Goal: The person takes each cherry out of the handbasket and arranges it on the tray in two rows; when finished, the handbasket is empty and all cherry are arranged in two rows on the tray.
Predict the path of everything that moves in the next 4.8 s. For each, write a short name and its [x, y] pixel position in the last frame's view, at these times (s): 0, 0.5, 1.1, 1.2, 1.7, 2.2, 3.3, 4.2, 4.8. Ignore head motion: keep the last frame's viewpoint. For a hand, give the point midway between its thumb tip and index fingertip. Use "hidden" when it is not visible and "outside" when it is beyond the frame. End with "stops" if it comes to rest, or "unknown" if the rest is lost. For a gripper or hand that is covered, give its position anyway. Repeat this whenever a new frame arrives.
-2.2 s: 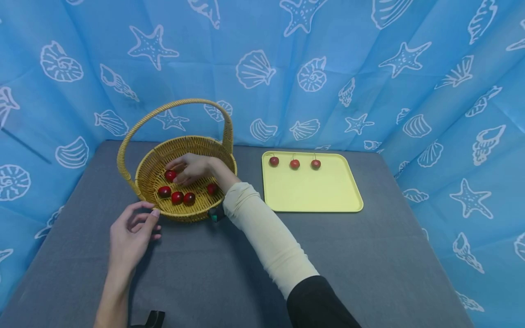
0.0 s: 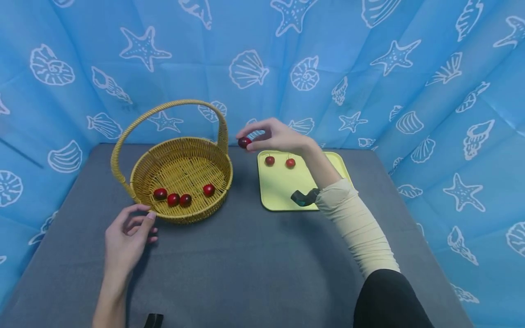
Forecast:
dark red cherry: [244, 142] [284, 143] [321, 146] [324, 149] [330, 159] stops
right hand: [247, 145] [287, 144] [323, 148] [326, 150] [334, 160] [333, 163] [319, 147] [259, 157] [215, 161]

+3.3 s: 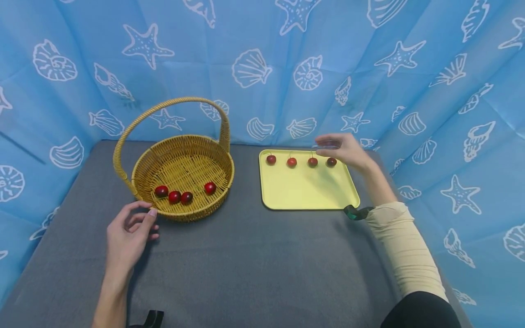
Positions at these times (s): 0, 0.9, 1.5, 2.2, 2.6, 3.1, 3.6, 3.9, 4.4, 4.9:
dark red cherry: [162, 191] [162, 191] [162, 191] [162, 191] [162, 191] [162, 191] [160, 192] [161, 193] [163, 191] [175, 173]
right hand: [321, 146] [261, 156] [217, 160] [176, 162] [162, 169] [166, 183] [165, 190] [166, 192] [167, 194] [178, 176]

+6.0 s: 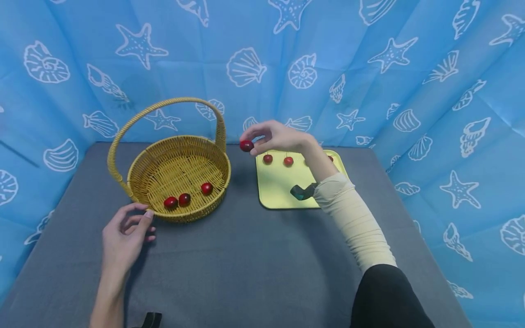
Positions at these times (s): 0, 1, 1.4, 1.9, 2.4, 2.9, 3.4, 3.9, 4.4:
dark red cherry: [246, 145] [270, 174] [270, 178] stops
right hand: [251, 149] [275, 177] [274, 181] [275, 180] [277, 173] [265, 167] [239, 164] [199, 166] [172, 176]

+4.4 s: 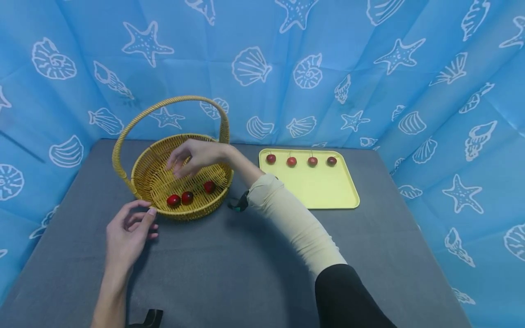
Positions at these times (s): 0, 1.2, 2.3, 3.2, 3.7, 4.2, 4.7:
dark red cherry: [173, 201] [169, 204] [181, 183] [249, 156] [282, 162] [291, 174] [292, 178]
dark red cherry: [187, 198] [194, 206] stops
right hand: [176, 174] [177, 201] [185, 185] [254, 158] [287, 165] [295, 176] [297, 180]

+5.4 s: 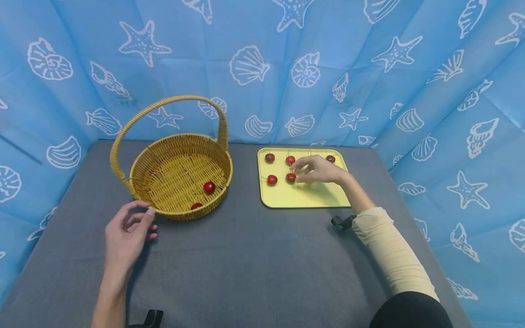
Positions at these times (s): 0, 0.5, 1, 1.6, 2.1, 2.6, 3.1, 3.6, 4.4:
dark red cherry: [209, 188] [209, 188] [209, 188] [209, 188] [209, 188] [206, 193] [198, 196] [195, 190] [240, 169]
right hand: [300, 176] [283, 170] [258, 167] [215, 171] [200, 179] [201, 191] [202, 199] [199, 193] [245, 173]

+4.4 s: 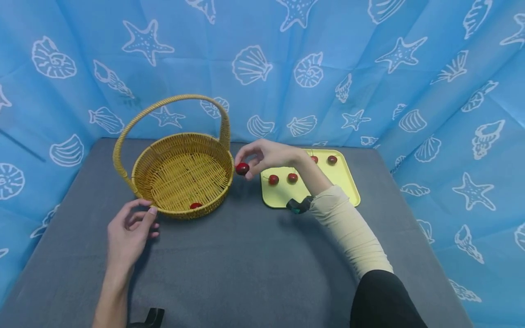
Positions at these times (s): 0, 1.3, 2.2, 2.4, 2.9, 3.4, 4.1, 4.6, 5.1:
dark red cherry: [242, 169] [311, 175] [314, 177] stops
right hand: [247, 173] [314, 178] [318, 180] [321, 178] [318, 172] [290, 165] [233, 167] [197, 184] [195, 201]

